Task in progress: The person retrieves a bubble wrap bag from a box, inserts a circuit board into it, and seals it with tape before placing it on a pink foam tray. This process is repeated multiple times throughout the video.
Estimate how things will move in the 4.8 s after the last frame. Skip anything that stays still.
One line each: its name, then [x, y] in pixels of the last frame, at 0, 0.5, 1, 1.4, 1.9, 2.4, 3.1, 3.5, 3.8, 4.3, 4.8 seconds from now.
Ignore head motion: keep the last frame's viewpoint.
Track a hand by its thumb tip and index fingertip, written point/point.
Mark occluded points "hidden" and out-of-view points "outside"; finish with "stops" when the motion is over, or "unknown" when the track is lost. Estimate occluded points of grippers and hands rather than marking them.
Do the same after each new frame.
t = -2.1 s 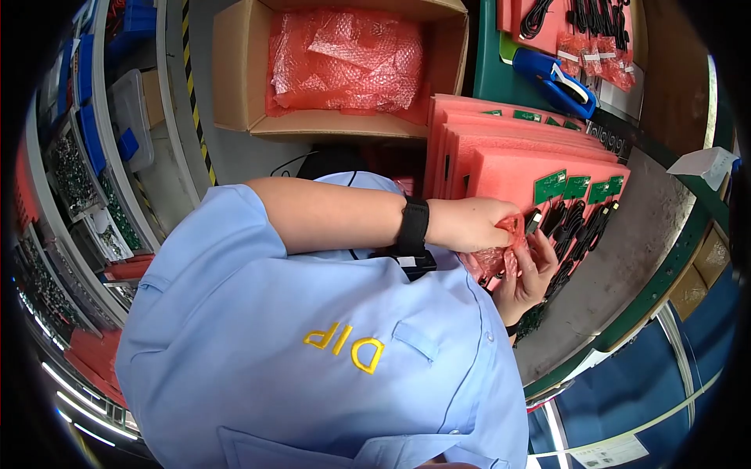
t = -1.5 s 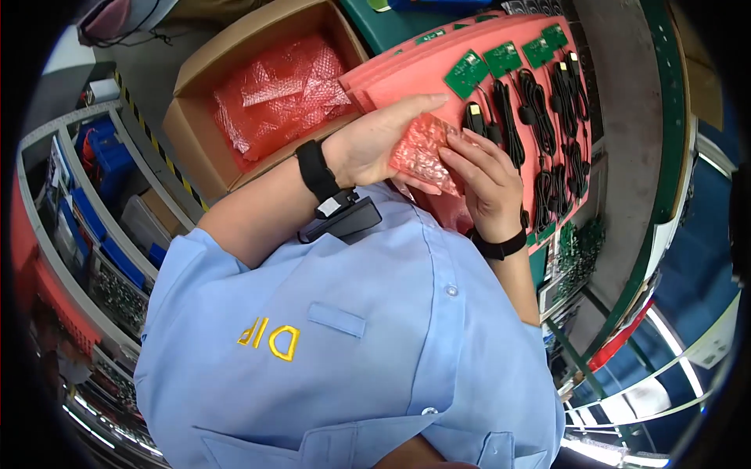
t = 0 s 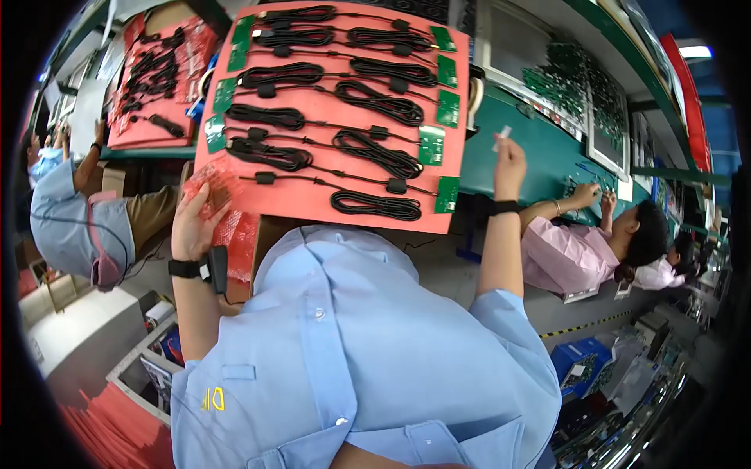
pink bubble wrap bag: [214, 188] [234, 192] [238, 203] [226, 188] stops
pink bubble wrap bag: hidden hidden hidden hidden hidden hidden [177, 177] [217, 161] [229, 167] [219, 163] [220, 181]
green circuit board with cable: [214, 188] [238, 189] [244, 200] [237, 189] stops
green circuit board with cable: [215, 132] [215, 132] [215, 132] [215, 132] [215, 132] [215, 132] [215, 132] [213, 151] [211, 161] [204, 158] [213, 178]
white tape strip: [502, 138] [237, 193] [240, 197] [225, 188] stops
left hand: [204, 185]/[210, 173] [223, 202]/[228, 187] [227, 208]/[233, 195] [180, 214]/[172, 209] [252, 232]/[255, 231] [253, 229]/[252, 224] [167, 185]/[166, 173] [189, 154]/[202, 133] [199, 155]/[213, 137] [198, 167]/[203, 146] [192, 159]/[201, 151]
right hand: [501, 142]/[497, 141] [227, 200]/[232, 149] [240, 211]/[214, 182] [83, 292]/[98, 296] [101, 224]/[118, 250] [104, 217]/[131, 226] [245, 131]/[243, 126] [241, 143]/[233, 135] [233, 164]/[217, 154] [207, 144]/[201, 134] [218, 155]/[202, 156]

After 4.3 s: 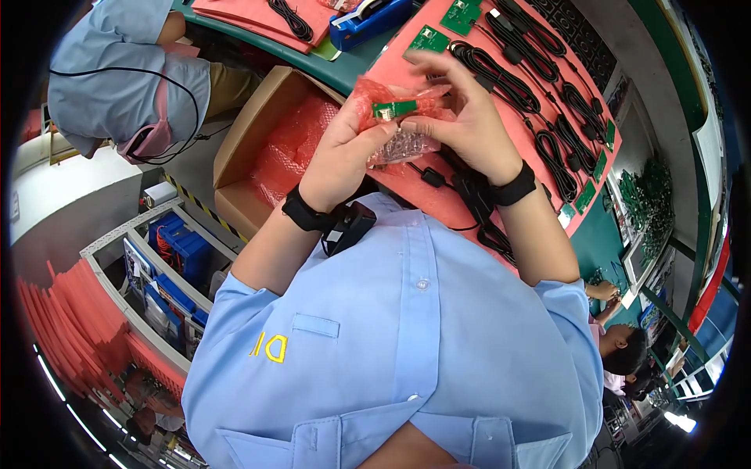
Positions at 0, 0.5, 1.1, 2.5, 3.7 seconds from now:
pink bubble wrap bag: [397, 121] [387, 141] [373, 79] [412, 118] [404, 105]
green circuit board with cable: [394, 110] [387, 138] [367, 78] [412, 118] [404, 105]
white tape strip: hidden hidden hidden [413, 124] [405, 107]
left hand: [389, 120]/[398, 94] [384, 104]/[395, 100] [379, 79]/[389, 64] [398, 129]/[408, 105] [307, 174]/[301, 175]
right hand: [416, 101]/[417, 86] [418, 121]/[404, 112] [591, 193]/[587, 192] [434, 136]/[460, 82] [448, 79]/[445, 63]

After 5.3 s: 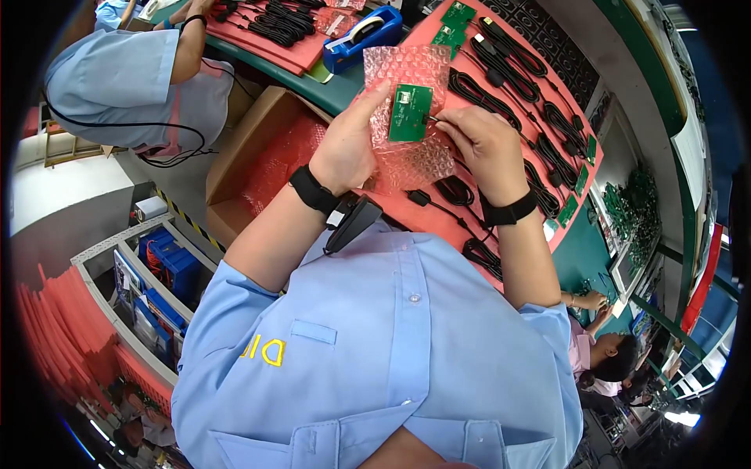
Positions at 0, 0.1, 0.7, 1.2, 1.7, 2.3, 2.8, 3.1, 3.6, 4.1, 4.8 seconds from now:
pink bubble wrap bag: [407, 115] [411, 120] [406, 115] [403, 130] [393, 88] [393, 88] [411, 113] [417, 119] [413, 128] [398, 95] [398, 95]
green circuit board with cable: [411, 113] [412, 116] [408, 118] [406, 130] [390, 88] [390, 86] [414, 115] [419, 121] [404, 129] [381, 91] [381, 91]
white tape strip: hidden hidden hidden hidden hidden [545, 200] [610, 254] [433, 132] [421, 131] [391, 93] [391, 93]
left hand: [408, 97]/[426, 85] [405, 101]/[425, 92] [408, 108]/[423, 85] [403, 100]/[414, 100] [394, 79]/[402, 71] [392, 83]/[399, 75] [407, 118]/[415, 104] [416, 136]/[427, 118] [407, 150]/[416, 145] [293, 163]/[290, 158] [262, 154]/[255, 149]
right hand: [450, 128]/[447, 117] [450, 127]/[449, 116] [439, 132]/[440, 98] [442, 133]/[427, 114] [607, 224]/[604, 221] [544, 207]/[541, 205] [609, 256]/[616, 236] [432, 142]/[464, 96] [420, 148]/[419, 111] [428, 94]/[434, 68] [474, 48]/[478, 40]

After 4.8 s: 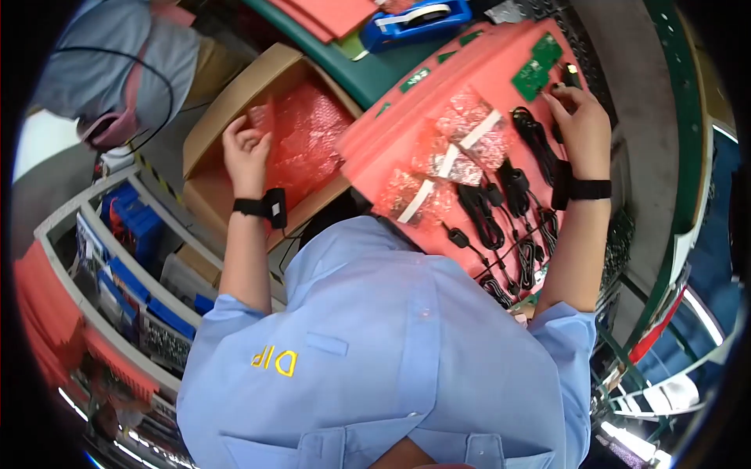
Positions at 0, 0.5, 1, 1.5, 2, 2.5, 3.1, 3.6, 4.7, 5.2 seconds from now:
pink bubble wrap bag: [263, 123] [426, 128] [542, 132] [509, 136] [537, 106] [532, 132] [511, 146] [494, 90] [505, 135] [509, 151]
green circuit board with cable: [530, 80] [591, 191] [538, 146] [521, 133] [541, 132] [537, 137] [516, 150] [494, 90] [507, 137] [511, 153]
white tape strip: hidden hidden hidden hidden hidden hidden hidden hidden [593, 276] [516, 159]
left hand: [266, 135]/[258, 127] [410, 73]/[434, 51] [554, 137]/[561, 135] [534, 129]/[543, 111] [556, 166]/[566, 116] [545, 158]/[560, 126] [541, 150]/[541, 140] [518, 105]/[518, 92] [518, 165]/[522, 134] [506, 183]/[517, 144]
right hand: [559, 98]/[562, 89] [584, 194]/[590, 187] [544, 168]/[547, 159] [552, 175]/[566, 166] [545, 141]/[569, 117] [549, 154]/[549, 137] [550, 168]/[540, 160] [592, 261]/[591, 256] [593, 294]/[606, 275] [521, 193]/[564, 161]

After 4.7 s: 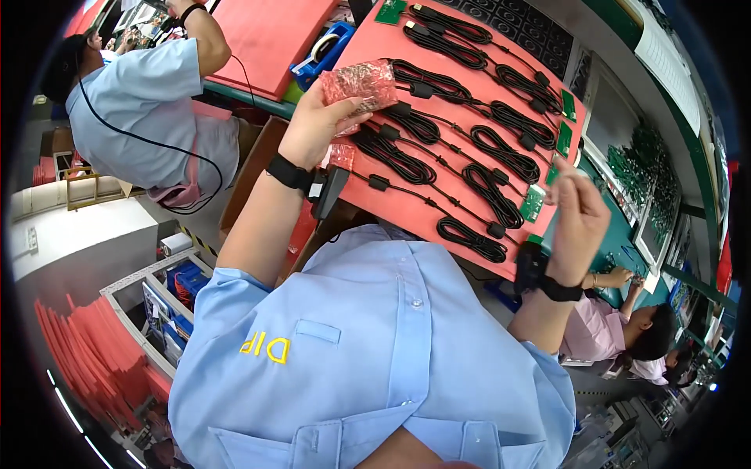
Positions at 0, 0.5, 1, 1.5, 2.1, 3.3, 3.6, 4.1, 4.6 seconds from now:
pink bubble wrap bag: [359, 89] [369, 97] [410, 81] [374, 47] stops
green circuit board with cable: [359, 89] [369, 97] [410, 81] [374, 47] stops
green circuit board with cable: [391, 11] [391, 11] [391, 11] [391, 11] [391, 11] [395, 47] [389, 51] stops
white tape strip: [554, 164] [373, 98] [415, 84] [373, 48] stops
left hand: [358, 98]/[358, 79] [353, 114]/[357, 87] [338, 114]/[335, 94] [319, 178]/[322, 170] [292, 163]/[290, 167] [376, 29]/[391, 19] [377, 34]/[394, 28] [376, 37]/[391, 22] [384, 37]/[392, 25]
right hand: [557, 180]/[563, 150] [374, 115]/[382, 69] [383, 94]/[391, 71] [408, 42]/[411, 21] [440, 24]/[443, 20] [418, 44]/[417, 34] [412, 59]/[408, 39] [397, 38]/[398, 30] [405, 48]/[399, 35]

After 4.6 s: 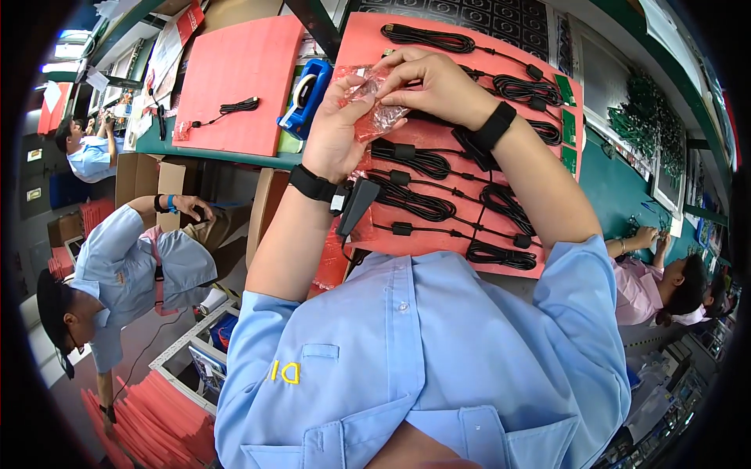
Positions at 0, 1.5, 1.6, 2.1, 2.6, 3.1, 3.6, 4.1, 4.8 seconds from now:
pink bubble wrap bag: [371, 102] [357, 104] [372, 105] [400, 115] [419, 86] [390, 53] stops
pink bubble wrap bag: hidden hidden hidden hidden hidden hidden hidden [313, 256] [501, 273]
green circuit board with cable: [371, 102] [359, 105] [373, 106] [400, 116] [417, 88] [385, 53] stops
white tape strip: hidden [606, 173] [587, 152] [399, 115] [430, 91] [385, 57] stops
left hand: [369, 95]/[373, 77] [367, 114]/[368, 99] [379, 120]/[379, 103] [387, 141]/[391, 125] [361, 141]/[352, 125] [315, 239]/[315, 236] [321, 252]/[324, 252] [297, 254]/[296, 252] [481, 285]/[479, 259]
right hand: [394, 102]/[384, 89] [605, 178]/[602, 168] [589, 176]/[587, 151] [412, 140]/[417, 84] [397, 120]/[398, 98] [387, 58]/[382, 25] [451, 107]/[448, 93] [587, 184]/[581, 172] [514, 289]/[518, 269]

